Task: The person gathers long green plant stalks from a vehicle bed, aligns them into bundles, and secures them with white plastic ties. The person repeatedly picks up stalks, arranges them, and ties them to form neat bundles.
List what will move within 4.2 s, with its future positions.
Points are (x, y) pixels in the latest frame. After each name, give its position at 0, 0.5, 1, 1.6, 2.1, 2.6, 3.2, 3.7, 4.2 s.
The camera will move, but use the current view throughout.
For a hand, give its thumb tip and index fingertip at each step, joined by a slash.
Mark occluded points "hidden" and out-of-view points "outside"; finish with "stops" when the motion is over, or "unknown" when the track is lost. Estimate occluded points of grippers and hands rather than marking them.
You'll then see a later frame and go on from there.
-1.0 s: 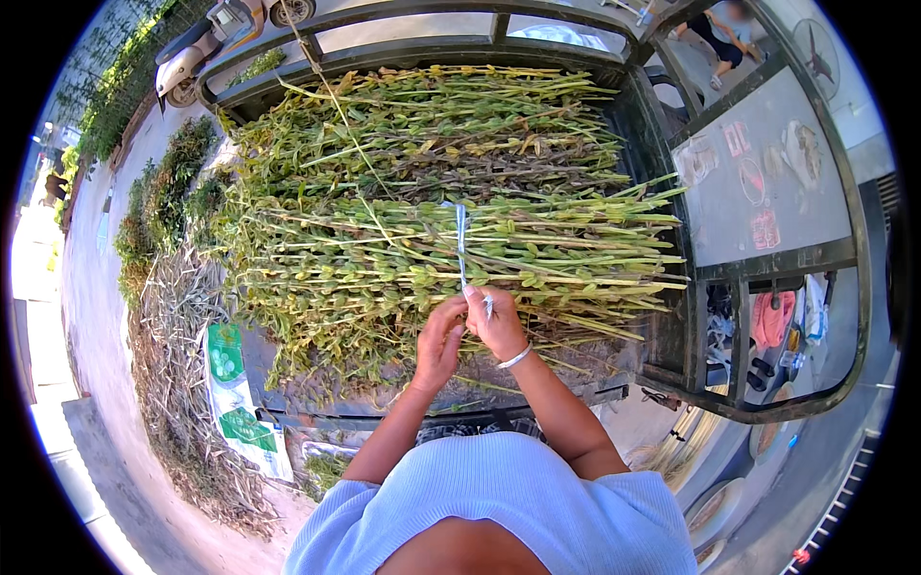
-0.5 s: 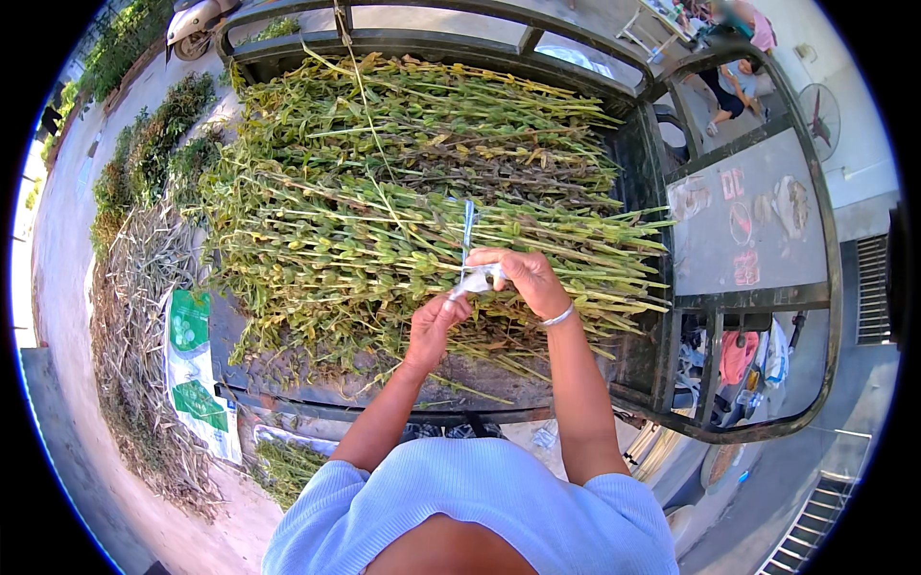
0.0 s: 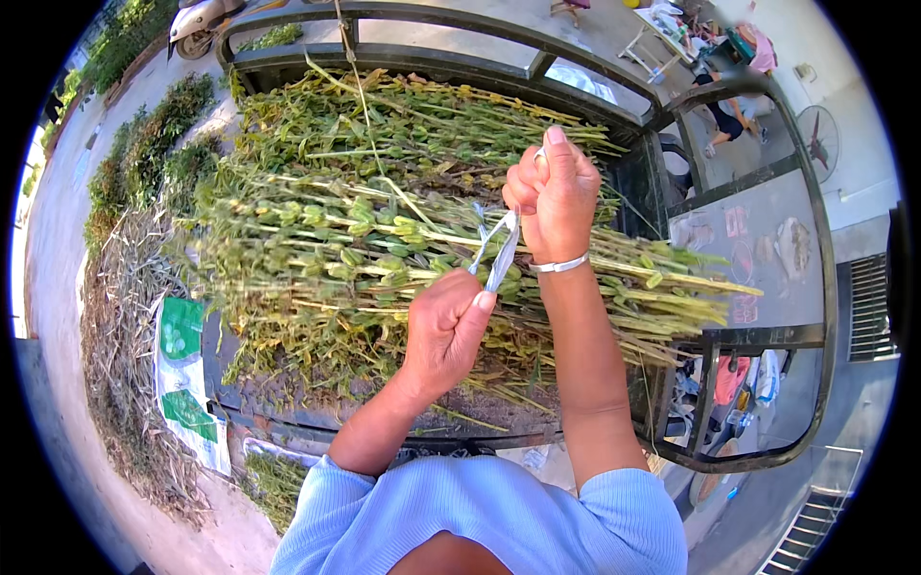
bundle of green stalks: (446, 259) (427, 226) (430, 244) (428, 222) (420, 186) (424, 201) (421, 207) (433, 260) (451, 267)
white plastic tie: (499, 247) (479, 222) (482, 248) (487, 205) (494, 141) (485, 179) (480, 196) (471, 259) (476, 267)
left hand: (487, 288)/(463, 316) (478, 273)/(467, 299) (485, 292)/(474, 313) (483, 228)/(477, 250) (497, 147)/(487, 166) (492, 196)/(480, 214) (483, 221)/(472, 238) (448, 296)/(454, 312) (470, 287)/(476, 274)
right hand: (546, 135)/(537, 181) (476, 111)/(489, 145) (471, 159)/(477, 179) (476, 116)/(475, 131) (460, 97)/(467, 104) (457, 110)/(464, 120) (461, 113)/(467, 125) (502, 201)/(511, 232) (467, 288)/(468, 290)

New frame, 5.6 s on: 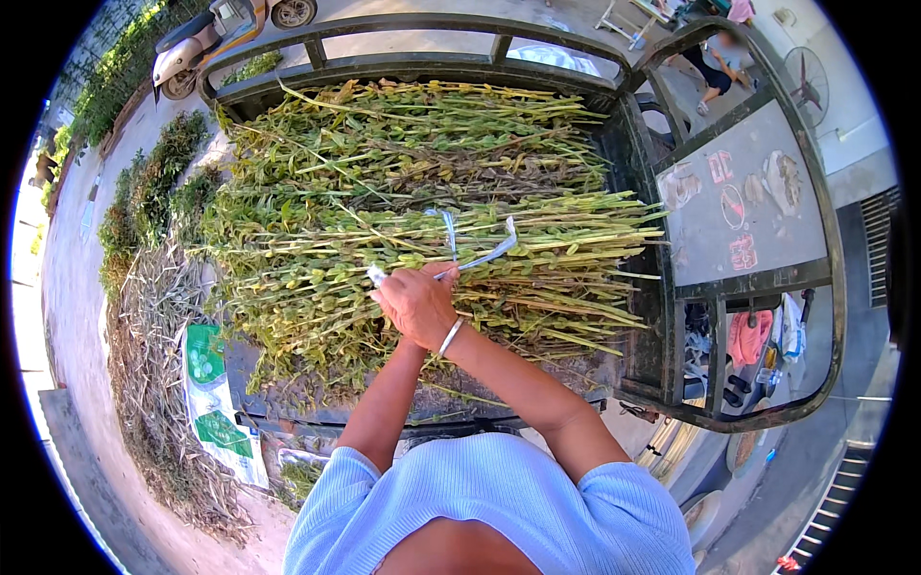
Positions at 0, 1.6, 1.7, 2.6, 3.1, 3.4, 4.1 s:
bundle of green stalks: (429, 254) (429, 240) (430, 239) (428, 240) (432, 247) (431, 242) (411, 252)
left hand: (441, 271)/(443, 271) (441, 244)/(437, 244) (441, 244)/(437, 244) (444, 242)/(438, 242) (458, 271)/(451, 273) (467, 277)/(456, 283) (452, 299)/(451, 306)
right hand: (376, 293)/(395, 288) (451, 239)/(440, 233) (451, 240)/(440, 234) (448, 235)/(443, 232) (446, 222)/(442, 220) (447, 218)/(441, 218) (447, 239)/(445, 241)

